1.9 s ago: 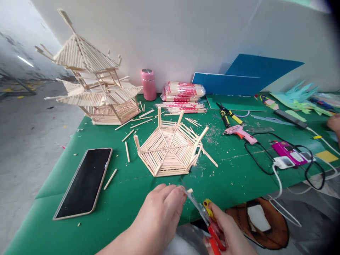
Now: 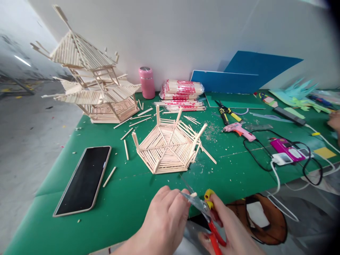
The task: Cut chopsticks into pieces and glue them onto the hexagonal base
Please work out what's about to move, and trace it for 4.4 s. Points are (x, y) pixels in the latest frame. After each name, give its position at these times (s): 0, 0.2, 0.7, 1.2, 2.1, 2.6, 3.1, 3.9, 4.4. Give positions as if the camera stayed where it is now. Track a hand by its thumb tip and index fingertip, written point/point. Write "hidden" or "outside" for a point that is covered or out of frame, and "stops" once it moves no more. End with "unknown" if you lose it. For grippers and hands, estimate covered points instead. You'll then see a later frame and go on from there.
scissors with red and yellow handles: (209, 217) (212, 219) (209, 215) (208, 220) (210, 229) (207, 214) (214, 216) (211, 214) (210, 225)
wooden chopstick piece: (190, 197) (191, 203) (189, 196) (188, 197) (189, 200) (185, 192) (193, 203) (187, 191) (185, 191)
left hand: (186, 203)/(191, 213) (194, 206)/(198, 223) (190, 199)/(196, 212) (188, 201)/(193, 215) (183, 203)/(185, 219) (185, 195)/(181, 215) (185, 202)/(190, 212) (185, 196)/(188, 210) (182, 196)/(185, 210)
right hand: (204, 236)/(200, 198) (206, 235)/(207, 194) (206, 230)/(202, 201) (206, 239)/(202, 201) (194, 201)/(192, 223) (203, 231)/(203, 203) (198, 237)/(208, 239) (205, 229)/(204, 197) (202, 238)/(201, 239)

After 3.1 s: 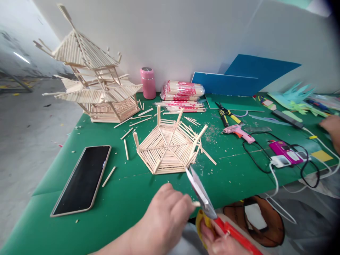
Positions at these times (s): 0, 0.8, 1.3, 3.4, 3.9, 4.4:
scissors with red and yellow handles: (214, 217) (210, 215) (210, 227) hidden (202, 213) (199, 210)
wooden chopstick piece: (193, 204) (188, 192) (186, 192) (187, 202) (183, 194) (179, 192)
left hand: (186, 203)/(190, 213) (185, 197)/(188, 210) (182, 197)/(185, 210) (188, 204)/(194, 213) (179, 198)/(184, 209) (174, 196)/(180, 204)
right hand: (198, 238)/(208, 241) (204, 231)/(204, 199) (202, 239)/(201, 241) unknown

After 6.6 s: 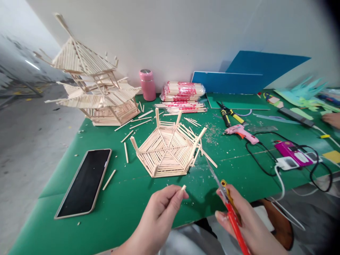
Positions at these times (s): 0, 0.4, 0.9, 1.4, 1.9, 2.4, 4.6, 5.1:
scissors with red and yellow handles: (228, 205) (216, 208) (206, 213) (204, 212) (203, 210) (203, 211) (250, 187) (231, 154)
wooden chopstick piece: (182, 191) (183, 193) (183, 195) (181, 194) (181, 194) (181, 195) (177, 196) (184, 197)
left hand: (184, 191)/(188, 203) (185, 194)/(189, 206) (183, 198)/(188, 211) (180, 198)/(186, 208) (179, 197)/(185, 210) (180, 199)/(185, 213) (176, 202)/(183, 208) (186, 196)/(191, 211)
right hand: (217, 211)/(218, 194) (208, 217)/(210, 202) (205, 226)/(205, 208) (203, 229)/(202, 207) (202, 226)/(201, 205) (201, 224)/(202, 206) (223, 184)/(219, 186) (228, 156)/(231, 149)

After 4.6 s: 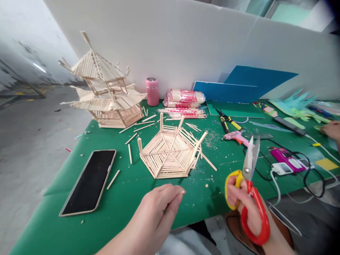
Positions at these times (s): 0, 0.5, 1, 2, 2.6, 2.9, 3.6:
scissors with red and yellow handles: (248, 188) (230, 157) stops
wooden chopstick piece: (182, 192) (187, 195) (182, 204) (188, 200) (185, 198) (184, 196) (182, 201)
wooden chopstick piece: hidden hidden (204, 151) (191, 199) (187, 197) (185, 195) (229, 162)
left hand: (181, 196)/(187, 203) (189, 194)/(193, 208) (190, 185)/(191, 195) (192, 183)/(196, 183) (189, 182)/(193, 181) (187, 181)/(190, 182) (184, 182)/(188, 186)
right hand: (223, 185)/(219, 187) (227, 159)/(230, 153) (202, 144)/(202, 143) (189, 194)/(192, 202) (184, 191)/(188, 198) (183, 189)/(186, 197) (232, 162)/(232, 164)

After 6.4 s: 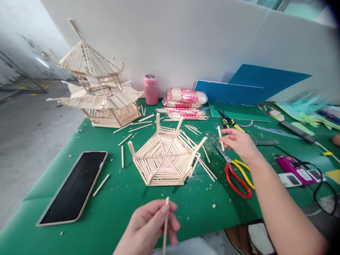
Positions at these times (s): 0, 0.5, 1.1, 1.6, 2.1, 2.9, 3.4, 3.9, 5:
wooden chopstick piece: hidden (186, 217) (182, 217) (181, 213) (180, 213) hidden hidden hidden (182, 219)
wooden chopstick piece: (221, 138) (194, 215) (187, 217) (183, 213) (182, 212) (208, 143) hidden hidden hidden
wooden chopstick piece: hidden hidden hidden hidden hidden hidden hidden (218, 154) (185, 218)
right hand: (218, 137)/(219, 135) (190, 212)/(195, 217) (184, 213)/(189, 217) (181, 210)/(185, 212) (181, 212)/(183, 213) (204, 145)/(202, 146) (185, 134)/(184, 131) (216, 153)/(215, 152) (185, 219)/(184, 215)

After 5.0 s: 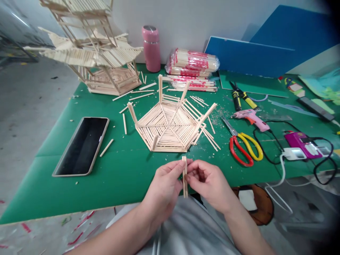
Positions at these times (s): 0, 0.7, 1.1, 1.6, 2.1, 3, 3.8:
wooden chopstick piece: (184, 177) (180, 174) (171, 170) (168, 160) (166, 160) (164, 166) (181, 174)
wooden chopstick piece: (186, 177) (200, 171) (215, 131) hidden hidden hidden hidden
wooden chopstick piece: hidden hidden hidden hidden hidden (199, 100) (186, 174)
left hand: (190, 161)/(194, 160) (184, 157)/(188, 158) (176, 154)/(178, 156) (171, 146)/(173, 146) (170, 145)/(171, 146) (170, 153)/(171, 156) (188, 156)/(193, 156)
right hand: (186, 178)/(185, 175) (201, 166)/(202, 166) (215, 130)/(212, 130) (203, 120)/(194, 121) (210, 135)/(208, 139) (198, 102)/(199, 99) (185, 167)/(190, 177)

